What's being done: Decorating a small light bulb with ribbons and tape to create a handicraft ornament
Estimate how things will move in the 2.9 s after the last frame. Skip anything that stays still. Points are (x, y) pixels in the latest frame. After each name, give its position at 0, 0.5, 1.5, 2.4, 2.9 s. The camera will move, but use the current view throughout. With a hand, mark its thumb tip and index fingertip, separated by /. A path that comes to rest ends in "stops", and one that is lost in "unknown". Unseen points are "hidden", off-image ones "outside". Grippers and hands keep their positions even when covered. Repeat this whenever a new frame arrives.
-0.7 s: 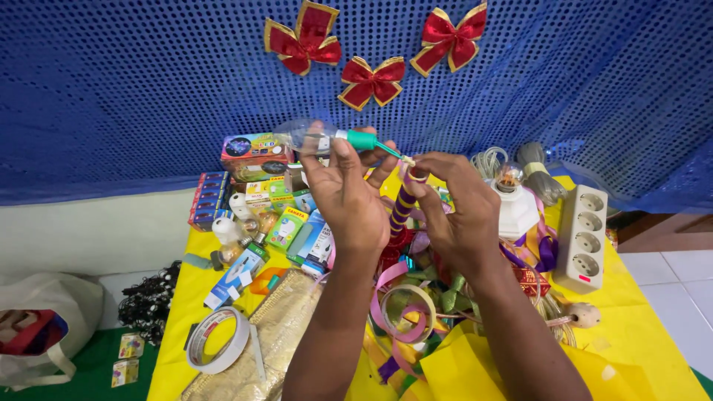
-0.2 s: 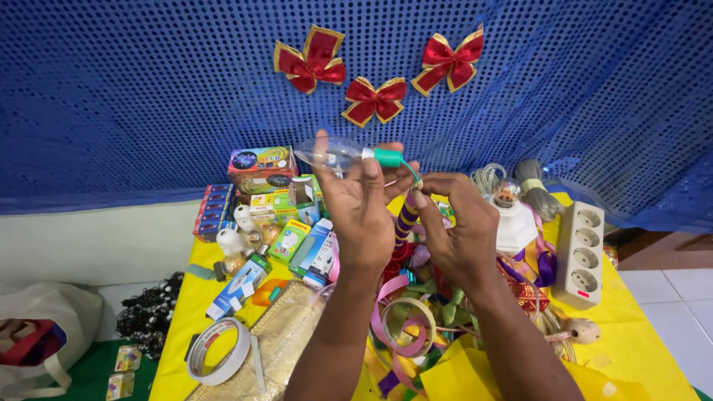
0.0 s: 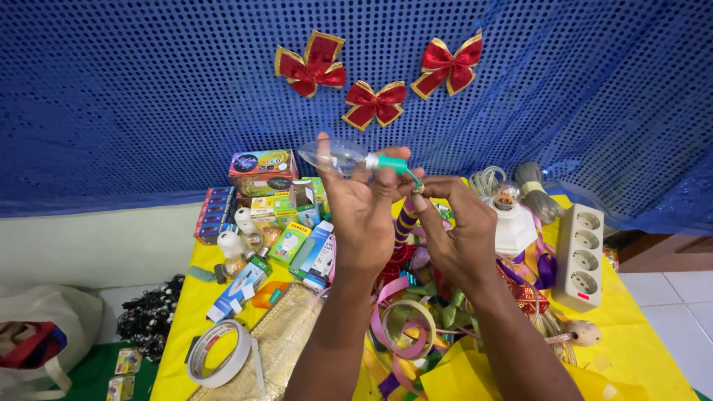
clear candle light bulb with green socket: (353, 159) (356, 149) (340, 141) (342, 142) (334, 142)
right hand: (420, 195)/(417, 195) (415, 200)/(415, 203) (411, 200)/(415, 206) (410, 201)/(406, 200) (407, 208)/(408, 204)

